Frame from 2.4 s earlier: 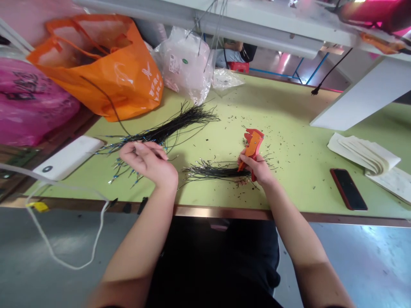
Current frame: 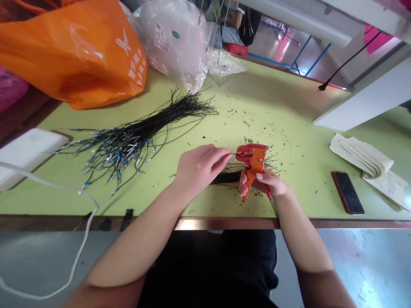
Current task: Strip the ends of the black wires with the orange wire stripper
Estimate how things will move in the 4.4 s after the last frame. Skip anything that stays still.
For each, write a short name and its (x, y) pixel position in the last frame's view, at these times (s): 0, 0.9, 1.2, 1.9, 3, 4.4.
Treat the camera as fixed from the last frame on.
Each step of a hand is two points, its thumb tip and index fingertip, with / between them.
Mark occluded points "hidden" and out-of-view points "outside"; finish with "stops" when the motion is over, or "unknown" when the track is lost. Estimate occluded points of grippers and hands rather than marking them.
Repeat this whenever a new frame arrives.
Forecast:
single black wire: (230, 154) (231, 154) (232, 154) (230, 152) (236, 160) (238, 163)
left hand: (228, 155)/(228, 156) (230, 155)/(228, 157) (230, 155)/(228, 157) (227, 152)/(228, 155) (235, 158)/(234, 160) (235, 163)/(236, 169)
right hand: (256, 175)/(244, 183) (252, 174)/(246, 184) (251, 174)/(246, 184) (247, 172)/(248, 185) (251, 168)/(236, 174) (251, 165)/(237, 166)

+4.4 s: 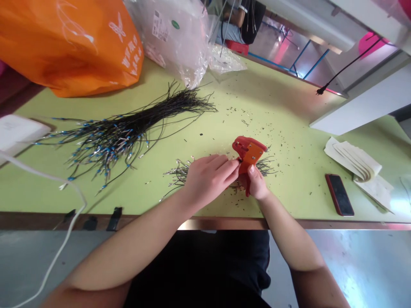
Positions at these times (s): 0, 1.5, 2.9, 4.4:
orange wire stripper: (250, 156) (267, 153) (288, 149) (293, 150)
single black wire: (236, 163) (240, 165) (162, 113) hidden
left hand: (233, 162)/(234, 169) (238, 166)/(237, 169) (166, 111)/(168, 110) (236, 161)/(234, 164)
right hand: (249, 165)/(235, 166) (250, 162)/(246, 164) (277, 144)/(274, 150) (284, 143)/(279, 149)

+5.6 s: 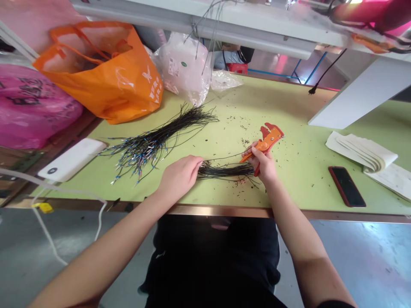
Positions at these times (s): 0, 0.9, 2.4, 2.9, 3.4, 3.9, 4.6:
orange wire stripper: (265, 143) (264, 143) (248, 153) (248, 153) (247, 154) (263, 146) (247, 149)
single black wire: (222, 157) (242, 154) (228, 146) (228, 146) (227, 146) (217, 138) (233, 151)
left hand: (199, 163)/(202, 164) (244, 157)/(242, 157) (224, 147)/(226, 149) (224, 147)/(227, 150) (223, 146)/(227, 150) (214, 139)/(218, 141) (230, 152)/(231, 152)
right hand: (253, 148)/(252, 147) (250, 150)/(250, 152) (246, 160)/(240, 172) (245, 161)/(240, 173) (244, 161)/(243, 174) (265, 150)/(252, 162) (247, 156)/(235, 156)

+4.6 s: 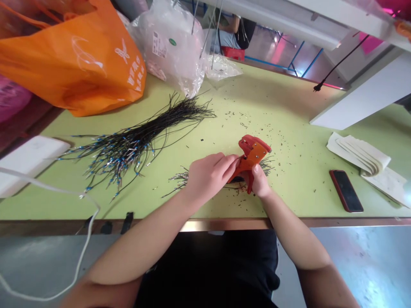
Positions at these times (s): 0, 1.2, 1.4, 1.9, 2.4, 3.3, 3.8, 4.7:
orange wire stripper: (252, 156) (252, 156) (252, 156) (265, 152) (266, 152) (278, 147) (281, 147) (283, 148)
single black wire: (238, 158) (240, 162) (241, 162) (241, 161) (242, 160) (169, 123) hidden hidden
left hand: (234, 160)/(235, 160) (236, 164)/(238, 165) (236, 164)/(239, 166) (237, 163)/(239, 164) (239, 163)/(241, 163) (170, 125)/(169, 126) (233, 163)/(234, 159) (238, 177)/(235, 176)
right hand: (253, 165)/(238, 162) (250, 164)/(241, 172) (249, 166)/(240, 171) (254, 159)/(246, 167) (248, 159)/(247, 161) (268, 147)/(265, 150) (270, 146)/(266, 151) (273, 146)/(267, 151)

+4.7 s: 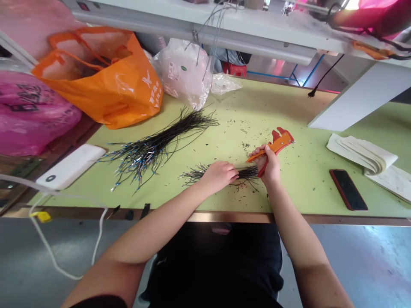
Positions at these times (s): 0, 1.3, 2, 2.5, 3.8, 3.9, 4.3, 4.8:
orange wire stripper: (275, 146) (268, 149) (275, 146) (249, 152) (243, 165) stops
single black wire: (235, 173) (227, 156) (213, 137) (187, 165) stops
left hand: (238, 176)/(236, 176) (219, 157)/(220, 158) (202, 142)/(202, 141) (231, 165)/(232, 163) (221, 158)/(222, 162) stops
right hand: (266, 145)/(262, 150) (254, 156)/(251, 154) (261, 148)/(262, 151) (235, 161)/(235, 162) (240, 174)/(237, 185) stops

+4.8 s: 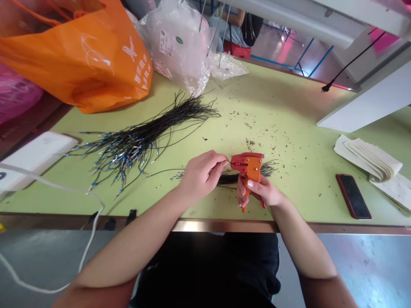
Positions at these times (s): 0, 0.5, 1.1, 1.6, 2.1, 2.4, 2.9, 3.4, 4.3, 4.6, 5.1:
orange wire stripper: (251, 170) (249, 168) (272, 154) (249, 159) (245, 160) (246, 160) (251, 162) (253, 163) (251, 162) (251, 162) (257, 158)
single black wire: (180, 169) (180, 169) (169, 169) (178, 171) (180, 175) (182, 176) stops
left hand: (225, 162)/(226, 166) (223, 159)/(225, 163) (212, 148)/(213, 151) (227, 161)/(229, 161) (230, 164)/(230, 166) (232, 165)/(231, 168) (232, 168)/(234, 170) stops
right hand: (246, 183)/(244, 195) (244, 179)/(246, 191) (271, 156)/(258, 164) (250, 167)/(235, 172) (247, 167)/(232, 170) (248, 166)/(232, 167) (253, 168)/(235, 165) (252, 170)/(231, 172) (251, 171)/(235, 184) (248, 172)/(239, 183) (253, 166)/(243, 177)

